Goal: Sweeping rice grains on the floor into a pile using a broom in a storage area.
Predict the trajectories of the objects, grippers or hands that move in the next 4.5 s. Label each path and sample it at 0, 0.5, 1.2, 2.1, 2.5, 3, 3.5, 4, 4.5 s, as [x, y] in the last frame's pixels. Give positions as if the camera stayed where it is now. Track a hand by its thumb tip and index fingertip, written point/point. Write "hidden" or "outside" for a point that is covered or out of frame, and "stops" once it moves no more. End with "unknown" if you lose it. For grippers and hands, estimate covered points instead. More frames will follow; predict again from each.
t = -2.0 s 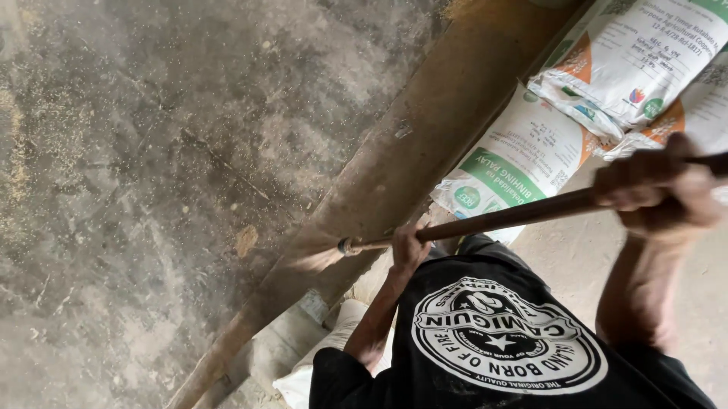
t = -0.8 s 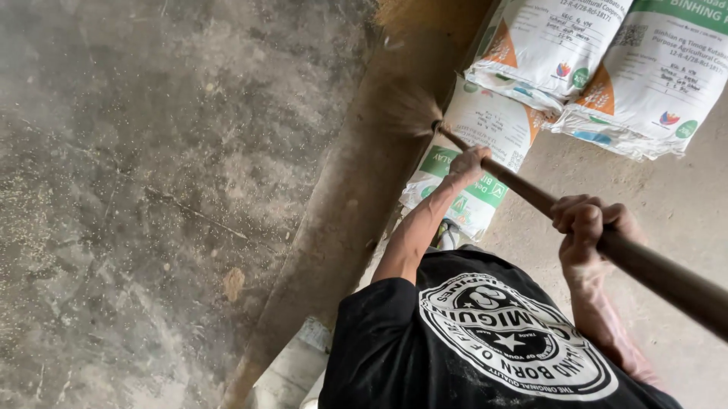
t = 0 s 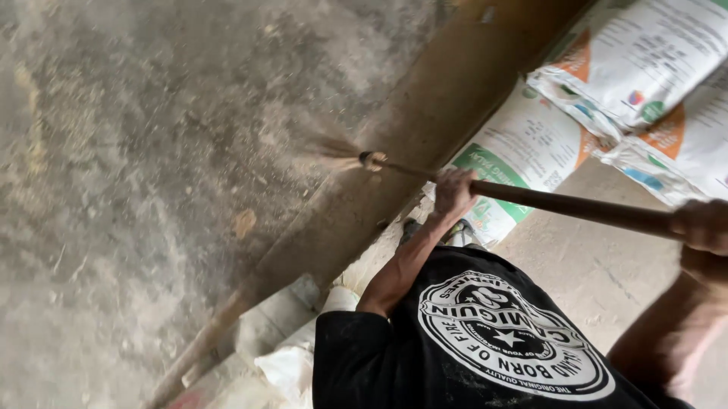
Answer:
long-handled stick broom: [483, 189] [406, 217] [455, 177] [425, 167] [339, 179] [329, 202] [354, 182] [415, 160] [472, 162]
left hand: [484, 181]/[472, 183] [381, 219]/[375, 221] [461, 159]/[462, 158] [434, 168]/[428, 164] [357, 176]/[348, 179] [336, 208]/[329, 208] [354, 182]/[352, 184] [417, 146]/[415, 144] [491, 150]/[486, 152]
right hand: [710, 209]/[691, 225] [438, 205]/[449, 213] [460, 215]/[460, 230] [552, 257]/[560, 277] [443, 156]/[450, 171] [305, 187]/[322, 191] [352, 175]/[369, 184] [419, 173]/[428, 189] [475, 199]/[471, 213]

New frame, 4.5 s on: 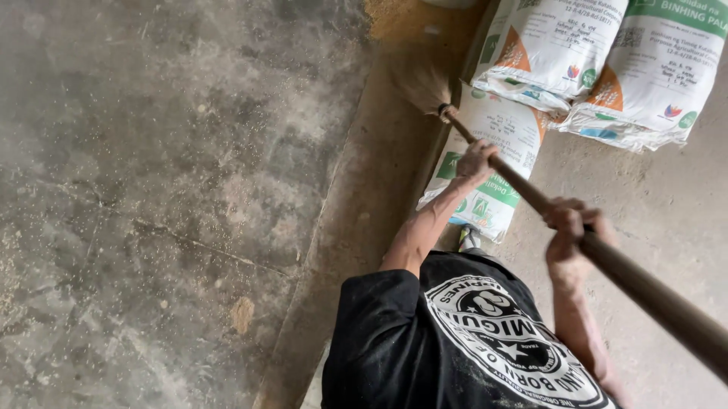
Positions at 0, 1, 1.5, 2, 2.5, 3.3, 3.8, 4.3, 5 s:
long-handled stick broom: [508, 175] [395, 243] [383, 220] [371, 154] [374, 124] [437, 120] [415, 96] [341, 163] [318, 160]
left hand: [500, 157]/[495, 160] [373, 246]/[366, 253] [360, 242]/[355, 243] [351, 200]/[343, 199] [364, 142]/[357, 147] [432, 116]/[431, 113] [418, 94]/[410, 93] [322, 167]/[317, 173] [311, 184]/[303, 188]
right hand: [574, 212]/[569, 225] [480, 202]/[485, 209] [399, 188]/[418, 188] [390, 105]/[403, 111] [446, 70]/[451, 78] unknown

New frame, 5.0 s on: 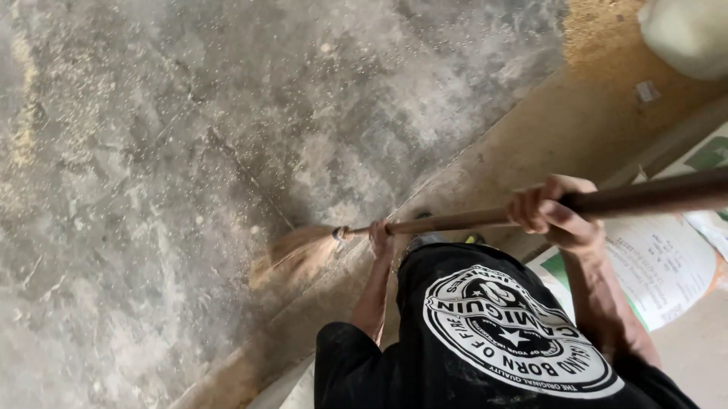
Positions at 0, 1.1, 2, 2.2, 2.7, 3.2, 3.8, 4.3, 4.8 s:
long-handled stick broom: [432, 224] [567, 216] [527, 166] [466, 159] [384, 179] [427, 126] [540, 70] [569, 48] [448, 42]
left hand: [397, 220]/[386, 218] [562, 200]/[554, 191] [527, 151]/[519, 146] [462, 140]/[455, 136] [366, 173]/[359, 175] [406, 130]/[398, 131] [528, 72]/[520, 67] [554, 50]/[546, 43] [420, 54]/[410, 54]
right hand: [548, 212]/[552, 219] [689, 402]/[674, 406] [562, 215]/[559, 207] [507, 200]/[504, 193] [419, 178]/[413, 175] [457, 116]/[453, 113] [579, 73]/[577, 66] [619, 71]/[622, 61] [500, 20]/[495, 17]

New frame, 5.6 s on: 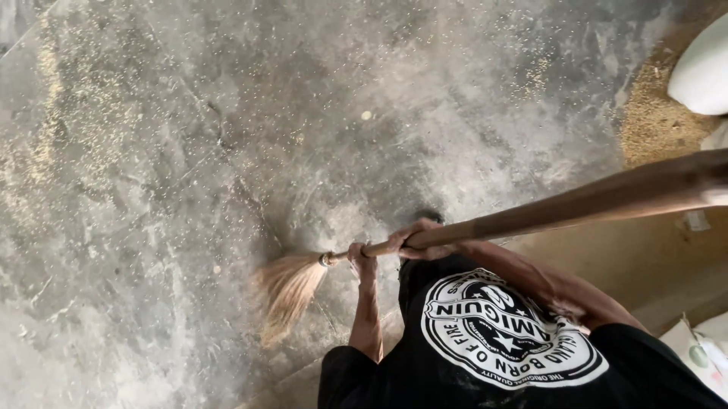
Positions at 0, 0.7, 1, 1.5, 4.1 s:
long-handled stick broom: [384, 248] [467, 193] [505, 206] [533, 252] [430, 354]
left hand: [372, 241]/[366, 248] [459, 174]/[451, 171] [499, 188]/[492, 185] [532, 228]/[528, 220] [443, 329]/[445, 337]
right hand: [401, 254]/[396, 250] [488, 219]/[486, 214] [523, 239]/[523, 235] [547, 307]/[552, 301] outside

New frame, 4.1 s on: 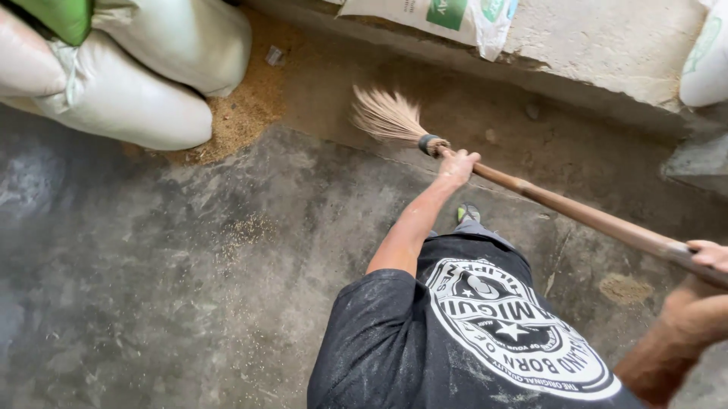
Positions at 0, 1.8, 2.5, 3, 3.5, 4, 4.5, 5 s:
long-handled stick broom: [495, 176] [474, 200] [379, 178] [340, 162] [325, 223] [374, 295] [404, 307] [354, 321]
left hand: [471, 167]/[477, 160] [460, 194]/[465, 187] [364, 167]/[361, 157] [330, 160]/[319, 158] [311, 224]/[310, 236] [378, 305]/[384, 313] [408, 307]/[413, 316] [352, 315]/[351, 324]
right hand: outside/[698, 266] [640, 299]/[636, 300] [433, 197]/[438, 207] unknown

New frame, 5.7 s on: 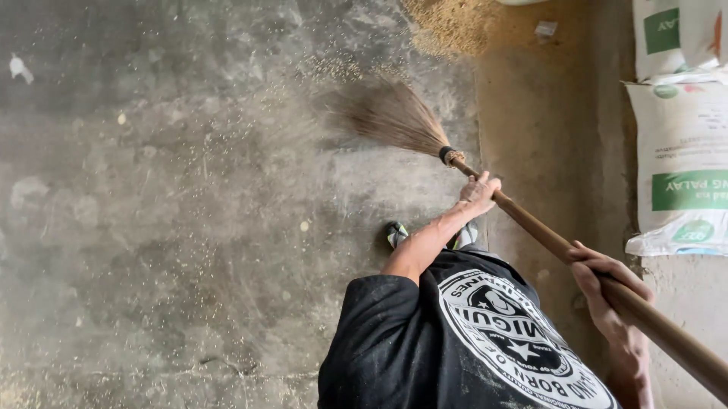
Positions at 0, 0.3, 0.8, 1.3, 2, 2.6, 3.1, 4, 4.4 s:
long-handled stick broom: [510, 207] [532, 195] [473, 197] [363, 258] [336, 241] [362, 136] [395, 84] [289, 231] [259, 243]
left hand: [495, 198]/[498, 187] [521, 191]/[527, 177] [461, 188]/[455, 185] [354, 260]/[344, 260] [325, 239]/[317, 243] [349, 139]/[347, 133] [386, 92]/[384, 84] [290, 253]/[292, 257] [274, 264]/[274, 264]
right hand: [580, 267]/[578, 265] [626, 291]/[622, 293] [618, 253]/[607, 257] [410, 232]/[407, 234] [349, 238]/[347, 237] [395, 126]/[392, 125] [464, 75]/[465, 82] [274, 191]/[275, 194] [223, 228]/[223, 228]

